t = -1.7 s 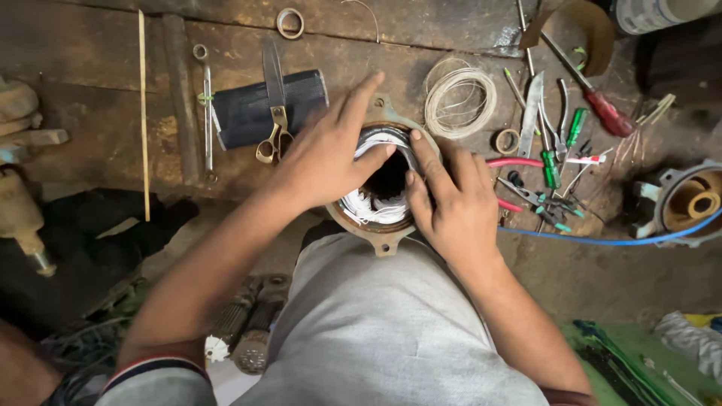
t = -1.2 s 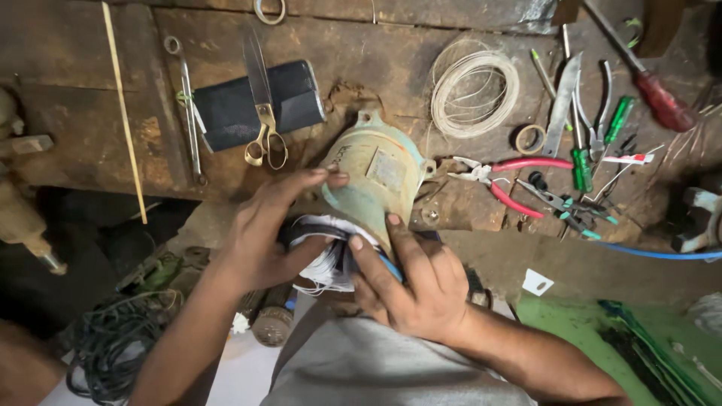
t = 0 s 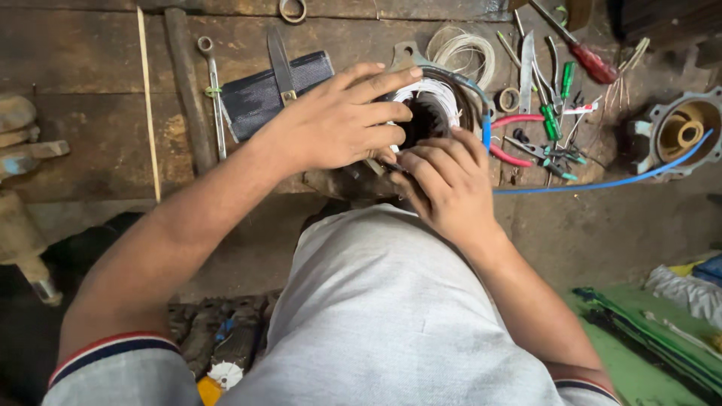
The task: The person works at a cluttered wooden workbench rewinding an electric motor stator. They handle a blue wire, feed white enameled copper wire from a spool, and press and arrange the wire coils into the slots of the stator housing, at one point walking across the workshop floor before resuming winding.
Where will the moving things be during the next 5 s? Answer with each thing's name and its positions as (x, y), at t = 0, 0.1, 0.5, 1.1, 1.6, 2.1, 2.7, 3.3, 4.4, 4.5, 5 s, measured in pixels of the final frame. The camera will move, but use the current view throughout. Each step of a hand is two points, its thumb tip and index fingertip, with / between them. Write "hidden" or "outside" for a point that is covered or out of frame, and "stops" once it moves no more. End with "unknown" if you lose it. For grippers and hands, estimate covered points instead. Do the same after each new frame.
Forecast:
motor stator housing with white windings: (424, 122) (425, 120) (423, 130) (410, 140) (409, 139) (411, 141) (414, 136) (402, 134) stops
coil of white binding cord: (461, 59) (461, 59) (461, 59) (461, 59) (461, 59) (461, 59) (461, 59) (461, 59) outside (700, 19) (574, 35)
left hand: (402, 159)/(407, 134) (410, 158)/(417, 129) (414, 173)/(405, 146) (388, 149)/(375, 110) (387, 157)/(388, 86) (384, 149)/(386, 91) (384, 184)/(409, 155) (375, 187)/(387, 163) (540, 197)/(531, 132) (573, 202)/(560, 129) (417, 336)/(420, 306)
right hand: (397, 169)/(406, 153) (388, 171)/(401, 147) (360, 182)/(396, 150) (424, 205)/(422, 158) (417, 196)/(403, 164) (422, 196)/(410, 166) (418, 198)/(415, 168) (399, 168)/(400, 159) outside outside (577, 58)/(590, 31)

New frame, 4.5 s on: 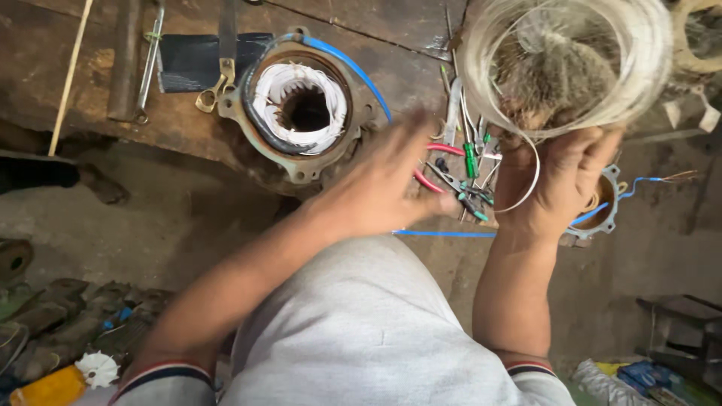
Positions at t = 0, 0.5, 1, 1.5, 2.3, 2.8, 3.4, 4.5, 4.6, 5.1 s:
motor stator housing with white windings: (300, 107) (300, 107) (300, 107) (300, 107) (300, 107) (302, 104) (315, 112) (307, 107) (305, 108) (295, 103)
coil of white binding cord: (564, 65) (493, 82) (461, 95) stops
length of white binding cord: hidden (293, 220) (369, 220) (336, 208) (277, 159) (310, 109) (327, 210) (332, 215) (333, 216) (255, 187)
left hand: (447, 208)/(442, 132) (247, 296)/(265, 269) (272, 267)/(269, 255) (333, 232)/(330, 224) (266, 168)/(265, 159) (253, 144)/(265, 127) (259, 156)/(272, 141) (282, 152)/(270, 141) (285, 152)/(273, 141) (228, 182)/(237, 183)
right hand: (601, 116)/(623, 75) (485, 95)/(496, 72) (487, 179)/(482, 181) (377, 227)/(363, 196) (300, 165)/(281, 142) (341, 117)/(326, 95) (330, 131)/(316, 126) (305, 127)/(304, 124) (303, 125)/(302, 120) (266, 186)/(263, 168)

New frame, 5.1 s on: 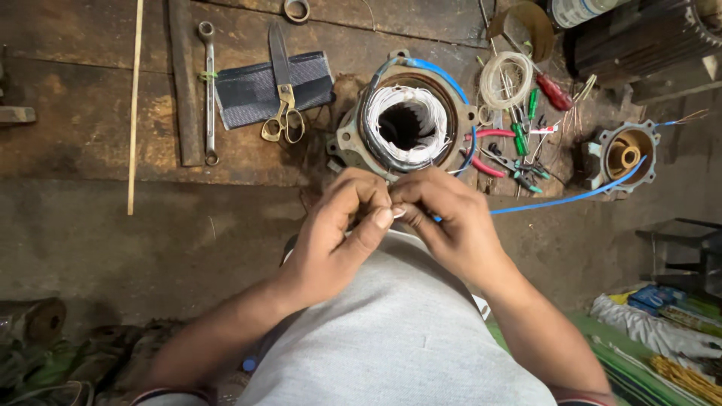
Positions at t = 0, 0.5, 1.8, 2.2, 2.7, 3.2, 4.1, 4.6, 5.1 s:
motor stator housing with white windings: (404, 123) (404, 123) (404, 123) (405, 123) (400, 123) (403, 122) (432, 132) (415, 121) (413, 117)
length of white binding cord: (397, 211) (431, 179) (430, 204) (392, 156) (383, 154) (388, 149) (426, 190) (426, 197) (427, 185)
left hand: (381, 212)/(379, 210) (415, 247)/(427, 183) (386, 183)/(392, 170) (375, 184)/(384, 170) (378, 181)/(379, 161) (390, 172)/(379, 166) (418, 92)/(410, 86) (407, 85)/(396, 91) (397, 54)/(392, 65)
right hand: (400, 208)/(397, 191) (418, 197)/(411, 193) (484, 210)/(486, 208) (435, 138)/(422, 116) (404, 130)/(389, 126) (397, 130)/(393, 123) (475, 292)/(452, 282) (466, 298)/(453, 275) (455, 263)/(448, 262)

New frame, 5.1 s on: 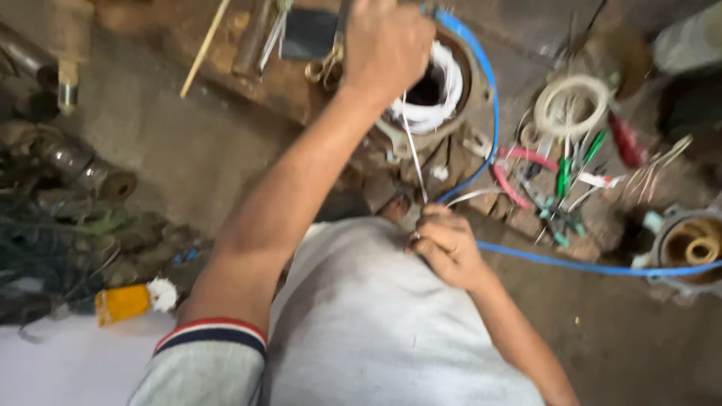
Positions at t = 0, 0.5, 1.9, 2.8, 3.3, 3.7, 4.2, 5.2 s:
motor stator housing with white windings: (429, 86) (411, 80) stops
length of white binding cord: (414, 156) (405, 166) (405, 85) (350, 85) (364, 102) (352, 112) (363, 91) (360, 105)
bare metal cutting pliers: hidden hidden hidden hidden hidden (566, 216) (563, 214) (653, 179)
left hand: (434, 15)/(427, 26) (378, 159)/(384, 156) (389, 107)/(391, 84) (319, 55)/(288, 73) (302, 39)/(298, 44) (295, 103)/(288, 80) (327, 91)/(319, 77) (345, 132)/(321, 92)
right hand: (406, 241)/(407, 246) (436, 280)/(427, 287) (427, 157)/(405, 135) (442, 135)/(447, 133) (470, 140)/(472, 140) (575, 207)/(573, 212) (545, 208)/(565, 191) (659, 169)/(674, 170)

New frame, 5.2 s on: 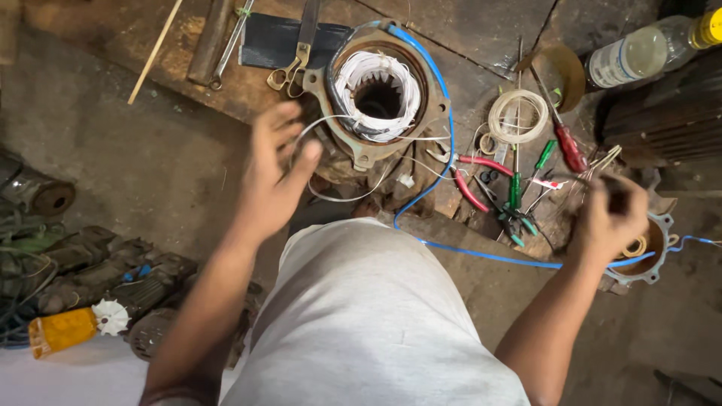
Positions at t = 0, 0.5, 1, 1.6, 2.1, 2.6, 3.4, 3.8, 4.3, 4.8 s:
length of white binding cord: (327, 118) (395, 167) (351, 128) (352, 126) (346, 139) (372, 197) (355, 184) (383, 182) (348, 168) (405, 115)
bare metal cutting pliers: (592, 183) (454, 230) (359, 161) (359, 155) (362, 155) (501, 176) hidden hidden hidden hidden
left hand: (313, 145)/(287, 105) (382, 124)/(386, 118) (340, 135)/(332, 138) (337, 132)/(328, 140) (327, 141)/(321, 144) (266, 187)/(273, 201) (328, 167)/(346, 161) (320, 31)/(335, 12) outside/(418, 32) (338, 89)/(338, 58)
right hand: (597, 174)/(609, 175) (451, 239)/(443, 219) (375, 172)/(350, 174) (369, 161)/(341, 169) (346, 161)/(355, 196) (489, 160)/(516, 153) (354, 204)/(358, 198) (402, 205)/(401, 204) (381, 175)/(357, 192) (454, 70)/(441, 86)

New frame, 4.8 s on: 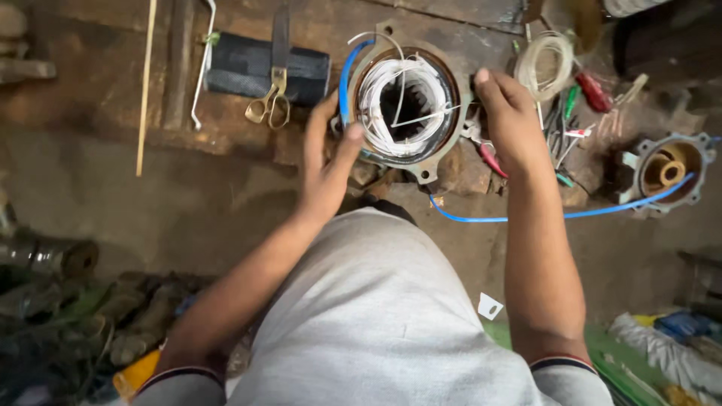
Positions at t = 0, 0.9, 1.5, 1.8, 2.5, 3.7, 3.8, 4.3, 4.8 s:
motor stator housing with white windings: (404, 105) (402, 109) (412, 105) (410, 108) (410, 114) (396, 96) (396, 96) (400, 93) (401, 87)
blue lead wire: (457, 219) (473, 227) (393, 57) stops
length of white binding cord: (426, 116) (407, 96) (402, 94) (407, 142) (439, 140) (392, 141) (395, 133) (408, 75) hidden
left hand: (360, 121)/(347, 82) (388, 84)/(402, 26) (378, 148)/(388, 137) (376, 149)/(385, 144) (376, 141)/(385, 142) (391, 183)/(392, 164) (392, 170)/(393, 141) (358, 139)/(380, 122) (370, 150)/(375, 136)
right hand: (472, 58)/(459, 77) (396, 156)/(399, 139) (410, 164)/(409, 147) (435, 154)/(440, 149) (510, 171)/(515, 168) (423, 171)/(416, 152) (435, 166)/(427, 144) (441, 121)/(433, 99) (421, 128)/(413, 118)

